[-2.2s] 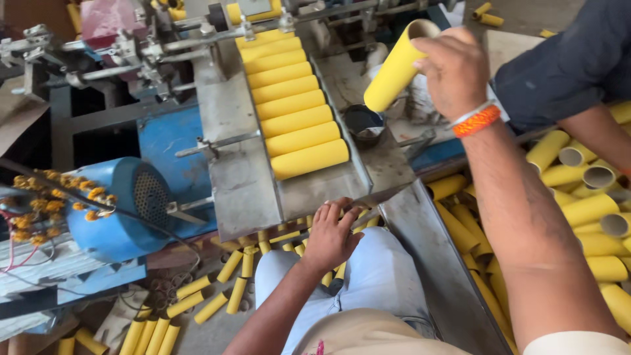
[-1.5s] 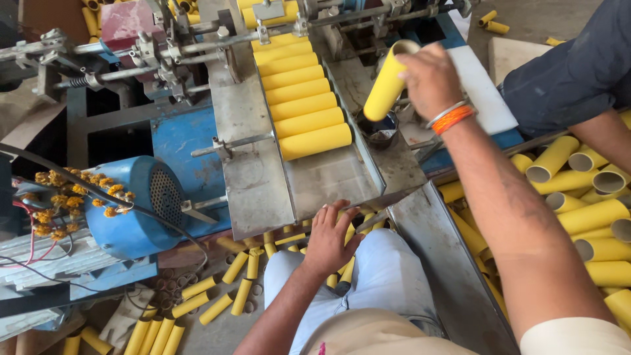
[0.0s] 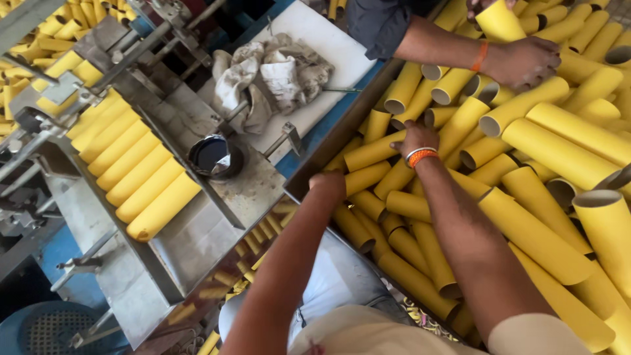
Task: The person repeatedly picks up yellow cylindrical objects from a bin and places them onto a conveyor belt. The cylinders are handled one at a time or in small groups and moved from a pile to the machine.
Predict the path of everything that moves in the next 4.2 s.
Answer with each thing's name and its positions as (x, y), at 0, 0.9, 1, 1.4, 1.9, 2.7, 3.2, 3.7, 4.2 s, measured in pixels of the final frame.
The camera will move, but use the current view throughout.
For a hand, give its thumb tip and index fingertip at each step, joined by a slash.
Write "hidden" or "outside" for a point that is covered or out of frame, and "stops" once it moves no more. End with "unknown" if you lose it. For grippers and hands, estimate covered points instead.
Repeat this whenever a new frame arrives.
yellow cardboard tube: (363, 178) (281, 218) (243, 237) (168, 220) (175, 198) (132, 182) stops
pair of yellow cardboard tubes: (385, 161) (348, 159) (323, 163) (251, 199) (219, 214) (160, 218) stops
left hand: (342, 197)/(338, 184) (234, 251)/(229, 243) (184, 281)/(174, 276) (132, 260)/(111, 257) (141, 241)/(132, 221) (237, 224)/(231, 207) (469, 239)/(477, 202) (440, 219)/(450, 188) (339, 209)/(348, 198)
right hand: (391, 147)/(406, 128) (364, 140)/(366, 130) (350, 144)/(355, 139) (266, 179)/(259, 159) (217, 192)/(210, 180) (409, 185)/(412, 166) (488, 265)/(491, 234) outside/(580, 313) (499, 284)/(513, 262)

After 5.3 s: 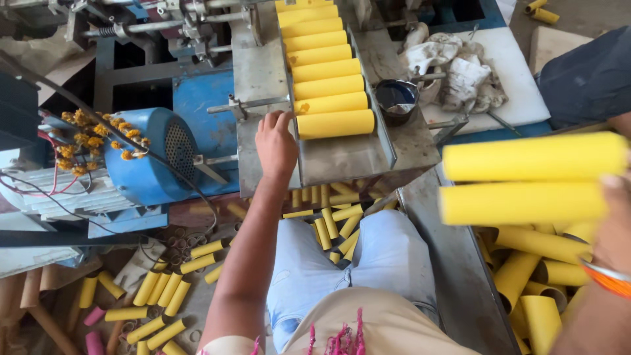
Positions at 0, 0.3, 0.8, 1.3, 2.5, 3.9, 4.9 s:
yellow cardboard tube: (335, 124) (345, 91) stops
pair of yellow cardboard tubes: (530, 179) (398, 137) (347, 133) (339, 62) stops
pair of yellow cardboard tubes: hidden hidden hidden (490, 199) (526, 178) (352, 104) (352, 104)
pair of yellow cardboard tubes: hidden hidden hidden hidden hidden (473, 193) (500, 194)
left hand: (288, 130)/(295, 114) (327, 148)/(316, 127) (343, 163)/(340, 127) (435, 212)/(447, 184) (426, 264)/(433, 220) (400, 194)/(406, 156) (398, 220)/(402, 188)
right hand: (577, 168)/(597, 147) (443, 122)/(448, 105) (450, 144)/(454, 135) (488, 224)/(491, 205) (558, 184)/(544, 173) (463, 209)/(464, 193) (502, 172)/(497, 166)

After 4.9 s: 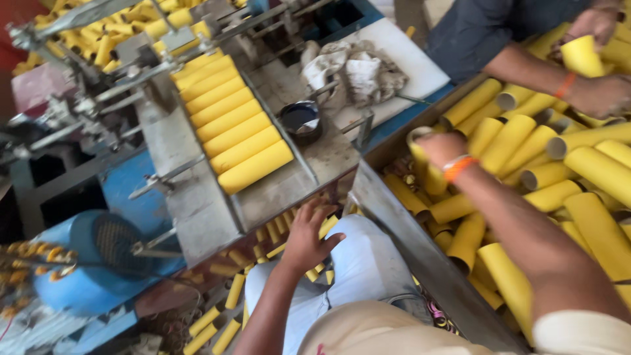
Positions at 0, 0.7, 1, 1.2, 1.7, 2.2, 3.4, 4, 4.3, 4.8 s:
pair of yellow cardboard tubes: (429, 166) (296, 173) (289, 174) (284, 174) (229, 135) stops
pair of yellow cardboard tubes: hidden hidden hidden hidden (394, 199) (391, 202) (320, 164) (264, 175) (262, 174) (243, 154)
left hand: (344, 237)/(334, 207) (265, 225)/(234, 213) (295, 209)/(268, 181) (294, 199)/(273, 170) (329, 205)/(317, 177) (346, 211)/(337, 187) (267, 239)/(249, 223) (281, 207)/(253, 173) (261, 207)/(241, 179) (306, 209)/(289, 177)
right hand: (423, 145)/(417, 142) (314, 147)/(308, 129) (298, 154)/(296, 139) (311, 152)/(313, 146) (406, 199)/(406, 186) (402, 232)/(385, 224) (360, 147)/(353, 136) (306, 155)/(292, 150) (358, 159)/(352, 146) (476, 181)/(469, 153)

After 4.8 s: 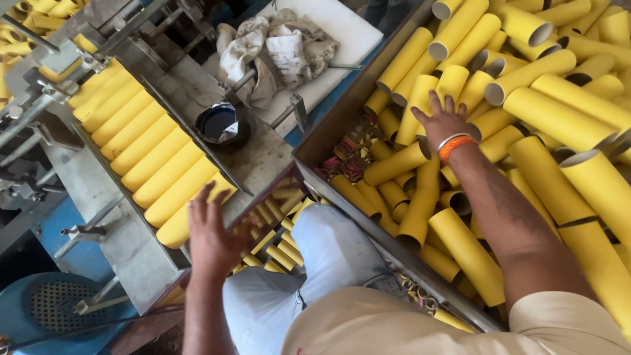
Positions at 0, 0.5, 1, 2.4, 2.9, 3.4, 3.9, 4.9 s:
pair of yellow cardboard tubes: (432, 102) (430, 103) (346, 170) (182, 199) (165, 180) stops
pair of yellow cardboard tubes: hidden hidden hidden hidden (382, 167) (388, 154) (354, 107) (203, 188)
left hand: (253, 219)/(223, 192) (267, 230)/(246, 205) (262, 243)/(237, 215) (187, 229)/(173, 213) (321, 217)/(314, 192) (311, 228)/(303, 203) (295, 237)/(283, 214) (237, 208)/(195, 179)
right hand: (430, 133)/(417, 106) (423, 112)/(405, 87) (361, 135)/(352, 133) (263, 141)/(251, 136) (402, 188)/(391, 166) (415, 148)/(413, 143) (410, 83)/(399, 79) (231, 158)/(220, 143)

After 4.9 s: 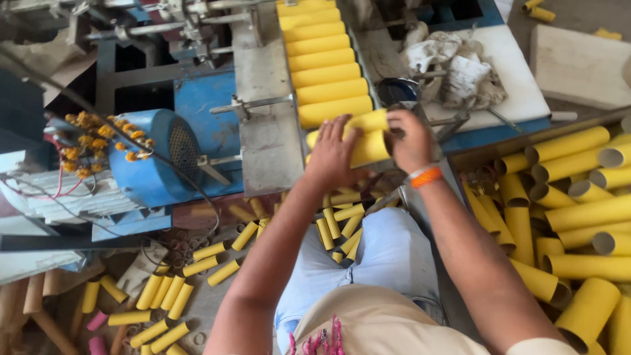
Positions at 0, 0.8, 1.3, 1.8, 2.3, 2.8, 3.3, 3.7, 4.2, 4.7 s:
pair of yellow cardboard tubes: (350, 138) (330, 115) stops
pair of yellow cardboard tubes: hidden (472, 216) (469, 220) (541, 159) (417, 150) (386, 147) (334, 145) (327, 125) stops
pair of yellow cardboard tubes: hidden hidden hidden hidden hidden hidden hidden (491, 273) (477, 251) (480, 240)
left hand: (368, 171)/(357, 127) (454, 239)/(461, 204) (460, 255)/(465, 223) (447, 247)/(454, 216) (378, 217)/(371, 203) (366, 209)/(358, 189) (340, 174)/(331, 138) (403, 203)/(404, 172) (439, 244)/(442, 217) (412, 236)/(411, 210)
right hand: (385, 131)/(388, 114) (467, 243)/(473, 224) (469, 243)/(472, 241) (583, 184)/(581, 168) (471, 150)/(484, 128) (423, 135)/(434, 115) (435, 145)/(438, 130) (502, 259)/(509, 236) (502, 237)/(507, 219) (496, 209)/(491, 200)

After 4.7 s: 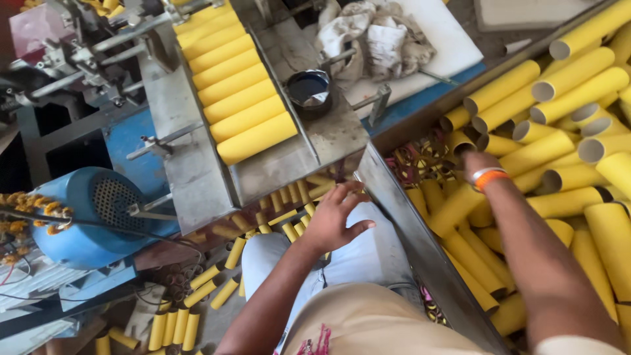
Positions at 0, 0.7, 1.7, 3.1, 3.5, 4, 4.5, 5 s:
pair of yellow cardboard tubes: (457, 202) (357, 129) (271, 136) (248, 117) stops
yellow cardboard tube: hidden hidden hidden hidden hidden hidden (410, 101) (274, 151)
left hand: (373, 226)/(367, 200) (328, 218)/(317, 198) (284, 171)/(273, 148) (388, 231)/(386, 201) (365, 232)/(360, 202) (369, 233)/(365, 203) (351, 196)/(329, 155) (290, 163)/(281, 128)
right hand: (467, 166)/(461, 159) (405, 101)/(405, 86) (472, 139)/(478, 132) (407, 191)/(401, 177) (409, 184)/(403, 171) (419, 196)/(411, 179) (428, 120)/(431, 112) (435, 136)/(434, 126)

